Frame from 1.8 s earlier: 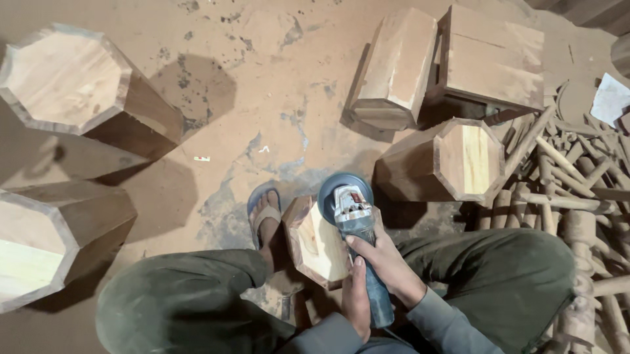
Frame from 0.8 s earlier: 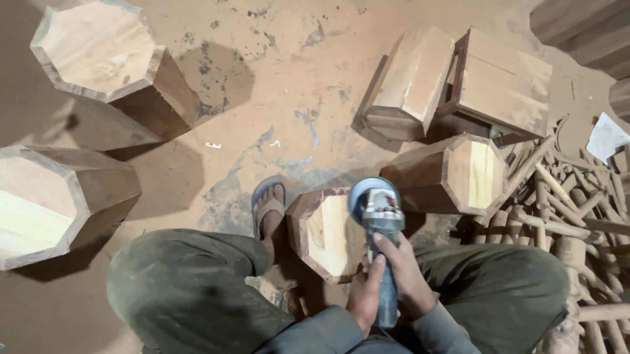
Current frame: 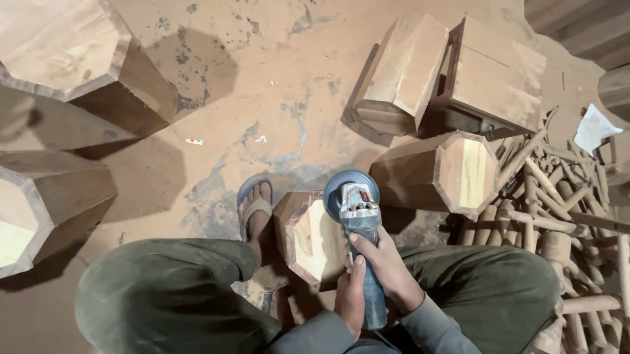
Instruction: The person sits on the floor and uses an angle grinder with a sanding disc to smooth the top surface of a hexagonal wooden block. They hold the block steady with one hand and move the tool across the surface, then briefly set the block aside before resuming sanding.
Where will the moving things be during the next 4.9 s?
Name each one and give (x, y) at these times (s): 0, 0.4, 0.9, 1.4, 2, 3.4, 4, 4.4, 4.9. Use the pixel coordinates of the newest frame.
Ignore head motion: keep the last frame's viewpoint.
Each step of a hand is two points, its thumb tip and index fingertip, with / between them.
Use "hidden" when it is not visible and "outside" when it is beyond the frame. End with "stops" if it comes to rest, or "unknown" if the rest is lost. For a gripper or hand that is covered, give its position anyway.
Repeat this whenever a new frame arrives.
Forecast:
blue angle grinder with sanding disc: (361, 239) (370, 241) (384, 249) (356, 240) (362, 239) (359, 242) (367, 248) (375, 252) (387, 262)
left hand: (358, 258)/(375, 268) (366, 257)/(384, 274) (380, 265)/(392, 286) (354, 253)/(368, 265) (357, 258)/(373, 260) (355, 260)/(362, 265) (362, 265)/(381, 276) (368, 267)/(386, 285) (381, 275)/(394, 296)
right hand: (353, 236)/(352, 231) (363, 237)/(362, 233) (380, 242)/(376, 241) (349, 234)/(346, 226) (352, 236)/(351, 231) (353, 240)/(348, 232) (358, 244)/(357, 240) (366, 246)/(364, 245) (382, 254)/(377, 254)

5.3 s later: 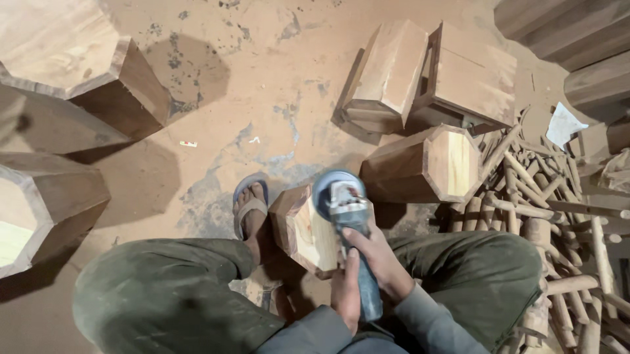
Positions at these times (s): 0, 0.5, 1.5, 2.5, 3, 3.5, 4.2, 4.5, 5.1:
blue angle grinder with sanding disc: (353, 236) (357, 239) (385, 258) (356, 245) (373, 259) (346, 248) (347, 250) (369, 252) (337, 241)
left hand: (351, 252)/(360, 258) (353, 256)/(369, 260) (379, 268)/(388, 289) (352, 263)/(367, 273) (367, 275)/(377, 293) (354, 272)/(358, 274) (355, 272)/(360, 280) (376, 274)/(377, 278) (348, 262)/(341, 258)
right hand: (347, 232)/(343, 222) (350, 233)/(346, 228) (381, 248)/(374, 250) (354, 241)/(350, 232) (371, 254)/(366, 249) (345, 248)/(339, 237) (345, 250)/(340, 238) (365, 249)/(360, 242) (334, 243)/(329, 229)

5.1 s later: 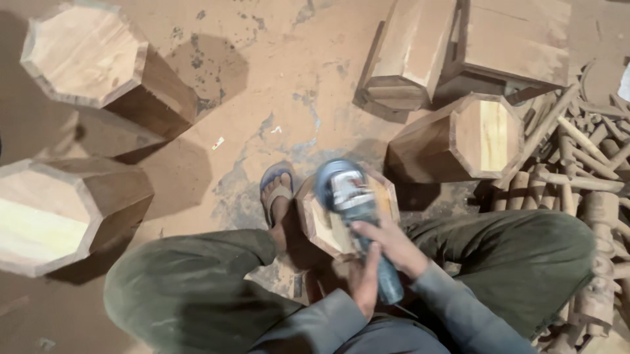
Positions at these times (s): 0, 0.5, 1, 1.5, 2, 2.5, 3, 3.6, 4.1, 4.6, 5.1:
blue angle grinder with sanding disc: (360, 224) (376, 223) (406, 238) (476, 266) (494, 275) (488, 272) (378, 223) (352, 221) (374, 216) (402, 217) (352, 216)
octagonal wooden block: (345, 213) (345, 213) (345, 213) (348, 208) (377, 193) (363, 199) (343, 209) stops
left hand: (373, 245)/(368, 241) (386, 244)/(391, 240) (409, 257)/(416, 264) (353, 272)/(378, 224) (436, 198)/(410, 157) (343, 158)/(337, 155) (383, 241)/(384, 237) (355, 238)/(365, 236) (376, 236)/(383, 235) (403, 230)/(409, 244) (355, 234)/(364, 228)
right hand: (355, 226)/(350, 212) (371, 219)/(366, 206) (404, 231)/(396, 228) (484, 257)/(460, 250) (505, 275)/(476, 265) (495, 266)/(468, 257) (375, 218)/(368, 208) (345, 219)/(345, 204) (366, 213)/(364, 205) (397, 210)/(391, 210) (342, 216)/(340, 199)

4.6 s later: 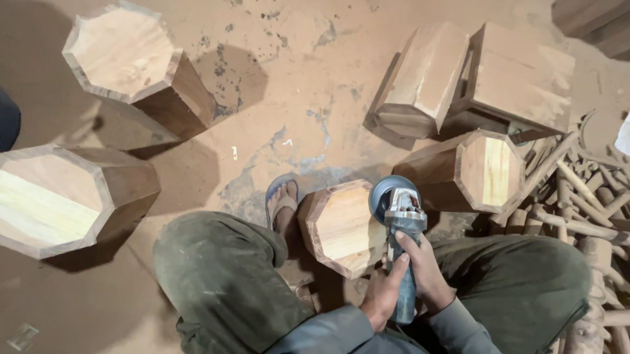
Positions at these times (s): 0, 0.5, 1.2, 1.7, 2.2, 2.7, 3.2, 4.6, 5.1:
blue angle grinder with sanding disc: (403, 241) (354, 235) (382, 234) (413, 248) (363, 236) (375, 232) (394, 233) (377, 233) (394, 236)
left hand: (403, 254)/(406, 269) (356, 253)/(364, 248) (380, 254)/(396, 262) (411, 261)/(417, 280) (365, 254)/(370, 259) (374, 249)/(391, 258) (390, 249)/(400, 250) (377, 251)/(388, 258) (391, 253)/(403, 260)
right hand: (399, 234)/(392, 233) (346, 233)/(344, 217) (374, 229)/(373, 222) (409, 238)/(404, 236) (355, 234)/(354, 219) (362, 229)/(362, 222) (387, 227)/(385, 227) (367, 229)/(366, 225) (386, 230)/(382, 230)

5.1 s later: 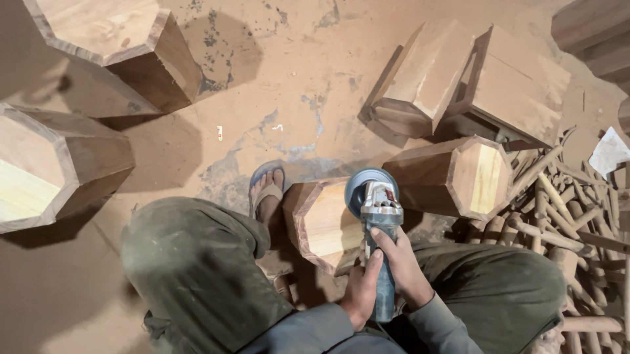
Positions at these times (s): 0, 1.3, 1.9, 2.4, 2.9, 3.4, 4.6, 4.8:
blue angle grinder with sanding disc: (381, 237) (363, 230) (387, 238) (389, 246) (349, 235) (374, 240) (379, 249) (385, 256)
left hand: (377, 254)/(387, 261) (359, 245)/(373, 255) (380, 252)/(389, 264) (384, 259)/(388, 275) (348, 256)/(362, 262) (371, 258)/(377, 263) (377, 266)/(382, 278) (380, 272)/(387, 290)
right hand: (375, 231)/(370, 229) (351, 227)/(351, 218) (380, 231)/(377, 231) (387, 239)/(382, 236) (339, 235)/(339, 219) (366, 236)/(363, 228) (376, 245)/(371, 244) (380, 252)/(375, 248)

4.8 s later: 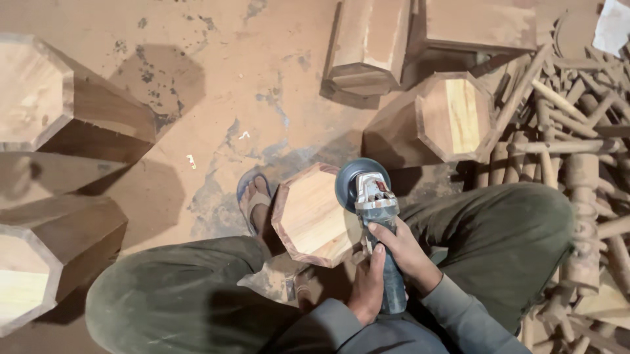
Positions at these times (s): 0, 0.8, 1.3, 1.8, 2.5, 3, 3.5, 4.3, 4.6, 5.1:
blue angle grinder with sanding disc: (379, 228) (466, 259) (471, 267) (391, 228) (335, 216) (370, 219) (359, 214) (365, 211) (374, 212) (391, 220)
octagonal wooden block: (320, 214) (323, 203) (339, 202) (316, 211) stops
left hand: (378, 246)/(393, 260) (372, 228)/(384, 197) (342, 158)/(325, 150) (358, 226)/(342, 223) (330, 230)/(352, 233) (363, 232)/(377, 230) (354, 225)/(367, 227) (357, 224)/(370, 218) (367, 224)/(387, 233) (383, 228)/(397, 231)
right hand: (371, 226)/(367, 223) (475, 255)/(454, 240) (484, 264)/(458, 253) (390, 219)/(377, 213) (324, 217)/(323, 205) (361, 217)/(359, 213) (347, 211)/(345, 206) (353, 207)/(353, 204) (364, 206)/(364, 209) (388, 210)/(381, 212)

